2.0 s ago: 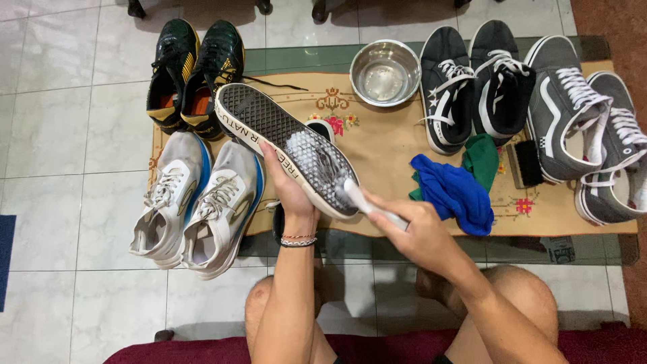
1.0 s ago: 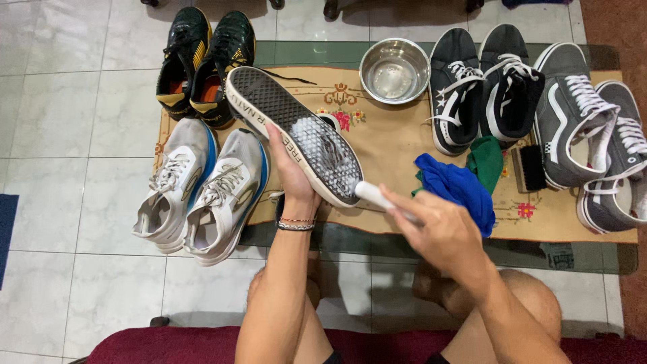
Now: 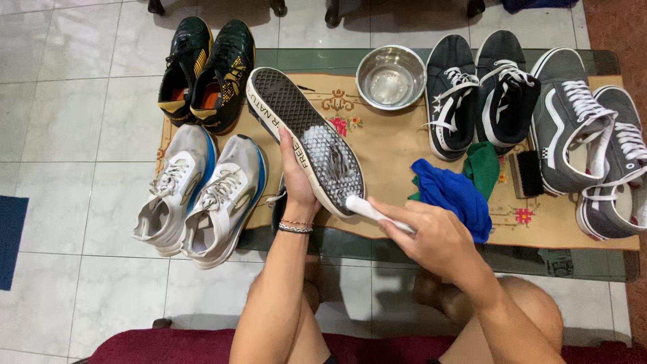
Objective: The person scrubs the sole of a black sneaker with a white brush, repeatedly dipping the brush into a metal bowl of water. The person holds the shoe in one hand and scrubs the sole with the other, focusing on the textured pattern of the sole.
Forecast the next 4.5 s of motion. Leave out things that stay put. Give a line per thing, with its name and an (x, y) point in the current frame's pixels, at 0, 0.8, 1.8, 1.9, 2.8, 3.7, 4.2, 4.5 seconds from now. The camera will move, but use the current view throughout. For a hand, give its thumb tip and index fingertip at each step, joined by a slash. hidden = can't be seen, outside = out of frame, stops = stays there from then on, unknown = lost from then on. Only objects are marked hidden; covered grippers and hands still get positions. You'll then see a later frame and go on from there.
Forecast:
black sneaker with lettered white sole edge: (305, 142) (318, 144) (319, 147) (322, 145) (320, 145) (313, 141) (327, 146) (335, 146)
white scrub brush: (377, 214) (382, 218) (377, 210) (378, 210) (383, 209) (372, 202) (380, 187) (384, 181)
left hand: (285, 127)/(310, 115) (296, 126)/(322, 117) (295, 127)/(326, 121) (301, 126)/(328, 119) (298, 128)/(324, 118) (298, 130)/(319, 118) (307, 130)/(334, 119) (321, 129)/(344, 123)
right hand: (384, 224)/(372, 207) (393, 226)/(375, 212) (386, 217)/(370, 203) (387, 217)/(371, 204) (390, 219)/(377, 202) (370, 215)/(361, 195) (377, 196)/(372, 182) (383, 195)/(379, 180)

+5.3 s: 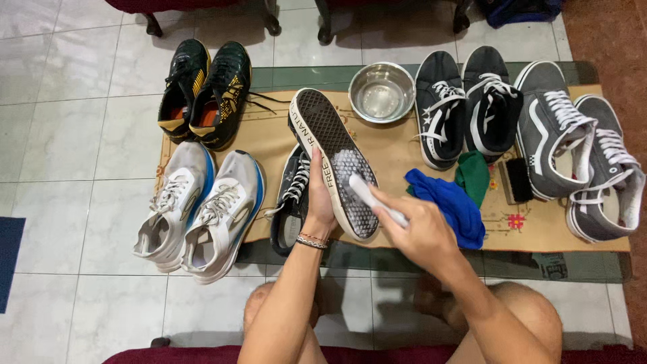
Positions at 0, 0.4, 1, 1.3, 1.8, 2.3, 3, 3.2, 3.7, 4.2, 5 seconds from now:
black sneaker with lettered white sole edge: (334, 163) (337, 165) (332, 161) (333, 161) (332, 162) (325, 160) (333, 163) (328, 163) (319, 162) (325, 164) (314, 164)
white scrub brush: (376, 201) (383, 191) (383, 187) (386, 185) (379, 188) (376, 199) (381, 189) (377, 198) (379, 193) (379, 189) (367, 190)
left hand: (318, 145)/(346, 141) (322, 148)/(346, 142) (318, 146)/(345, 139) (318, 143)/(338, 134) (314, 148)/(338, 138) (305, 146)/(329, 135) (317, 150)/(341, 142) (309, 151)/(337, 142) (297, 149)/(324, 135) (312, 152)/(335, 140) (297, 153)/(318, 139)
right hand: (376, 212)/(366, 189) (385, 201)/(380, 184) (385, 197)/(379, 180) (389, 196)/(382, 177) (380, 200)/(374, 183) (375, 207)/(367, 190) (380, 198)/(374, 182) (373, 206)/(367, 190) (376, 203)/(371, 187) (377, 198)/(369, 180) (365, 198)/(359, 182)

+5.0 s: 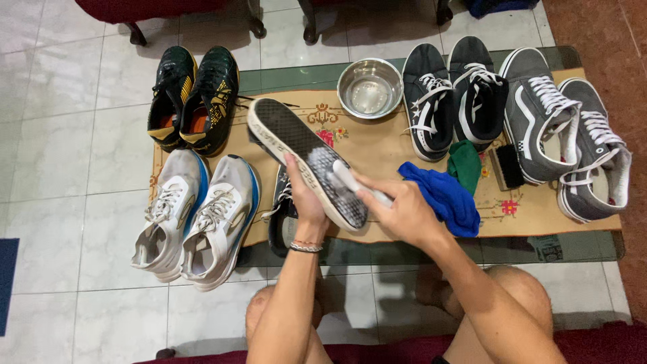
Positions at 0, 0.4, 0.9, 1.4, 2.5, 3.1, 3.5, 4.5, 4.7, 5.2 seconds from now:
black sneaker with lettered white sole edge: (306, 164) (317, 165) (314, 162) (316, 160) (332, 171) (336, 175) (329, 174) stops
white scrub brush: (360, 186) (367, 181) (366, 186) (363, 199) (369, 176) (387, 184) (370, 221) (379, 228) (384, 214) (382, 215)
left hand: (288, 154)/(309, 139) (293, 145)/(321, 134) (291, 142)/(321, 132) (296, 146)/(321, 135) (309, 149)/(338, 143) (318, 149)/(345, 153) (317, 152)/(341, 153) (305, 155)/(352, 157) (305, 154)/(351, 156) (305, 152)/(346, 152)
right hand: (358, 194)/(351, 179) (361, 187)/(356, 170) (369, 195)/(363, 180) (359, 207)/(348, 186) (381, 188)/(366, 168) (388, 193)/(379, 170) (372, 229)/(359, 213) (378, 236)/(363, 221) (385, 222)/(373, 206) (386, 225)/(373, 207)

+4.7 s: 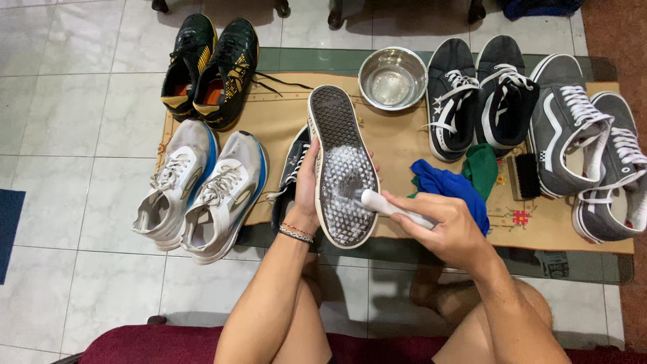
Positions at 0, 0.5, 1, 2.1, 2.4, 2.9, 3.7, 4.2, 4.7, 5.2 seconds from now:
black sneaker with lettered white sole edge: (342, 167) (340, 164) (333, 155) (306, 134) (300, 132) (303, 137) (304, 136) (304, 136) (309, 134) (299, 132)
white scrub brush: (394, 210) (392, 211) (389, 202) (376, 179) (377, 179) (381, 184) (381, 188) (381, 187) (376, 181) (374, 192)
left hand: (320, 139)/(367, 147) (320, 137)/(362, 142) (313, 130)/(344, 123) (289, 117)/(311, 105) (280, 116)/(299, 106) (274, 118)/(298, 105) (278, 119)/(299, 106) (280, 119)/(303, 106) (289, 119)/(312, 107) (281, 119)/(300, 103)
right hand: (394, 218)/(384, 200) (394, 221)/(383, 202) (387, 210)/(379, 195) (378, 188)/(371, 172) (376, 188)/(369, 171) (379, 191)/(371, 173) (380, 197)/(372, 181) (379, 196)/(372, 180) (374, 192)/(369, 174) (372, 201)/(366, 184)

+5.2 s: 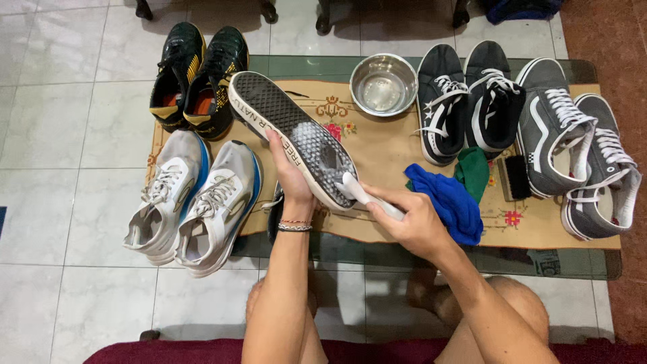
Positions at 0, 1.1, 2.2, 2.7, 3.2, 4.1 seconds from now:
black sneaker with lettered white sole edge: (293, 141) (307, 149) (314, 149) (331, 149) (326, 151) (324, 153)
white scrub brush: (370, 198) (368, 196) (376, 202) (385, 187) (383, 187) (377, 202)
left hand: (274, 128)/(293, 111) (301, 152)/(301, 131) (305, 153)/(306, 127) (311, 155)/(320, 133) (300, 144)/(317, 124) (301, 139)/(321, 126)
right hand: (369, 207)/(361, 191) (367, 205)/(359, 186) (375, 211)/(368, 194) (385, 193)/(381, 183) (381, 195)/(378, 180) (371, 208)/(367, 193)

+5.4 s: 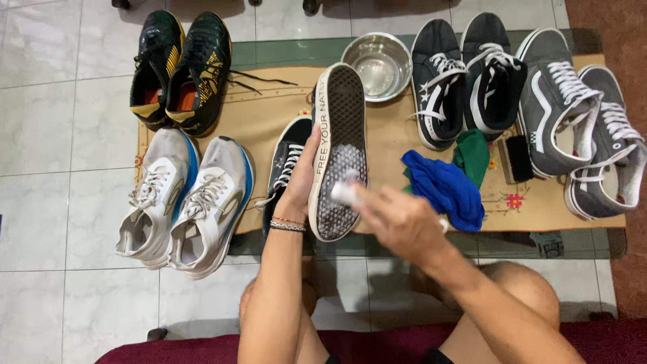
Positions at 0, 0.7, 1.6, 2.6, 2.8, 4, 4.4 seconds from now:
white scrub brush: (372, 203) (369, 215) (371, 208) (380, 186) (374, 192) (385, 167) (387, 176)
left hand: (326, 126)/(353, 132) (326, 123)/(338, 123) (319, 121)/(338, 119) (318, 128)/(328, 116) (313, 131)/(324, 119) (335, 131)/(337, 116) (328, 131)/(337, 119)
right hand: (362, 207)/(349, 187) (356, 220)/(356, 209) (359, 211)/(353, 195) (373, 192)/(370, 173) (368, 197)/(365, 176) (379, 171)/(377, 153) (380, 181)/(379, 162)

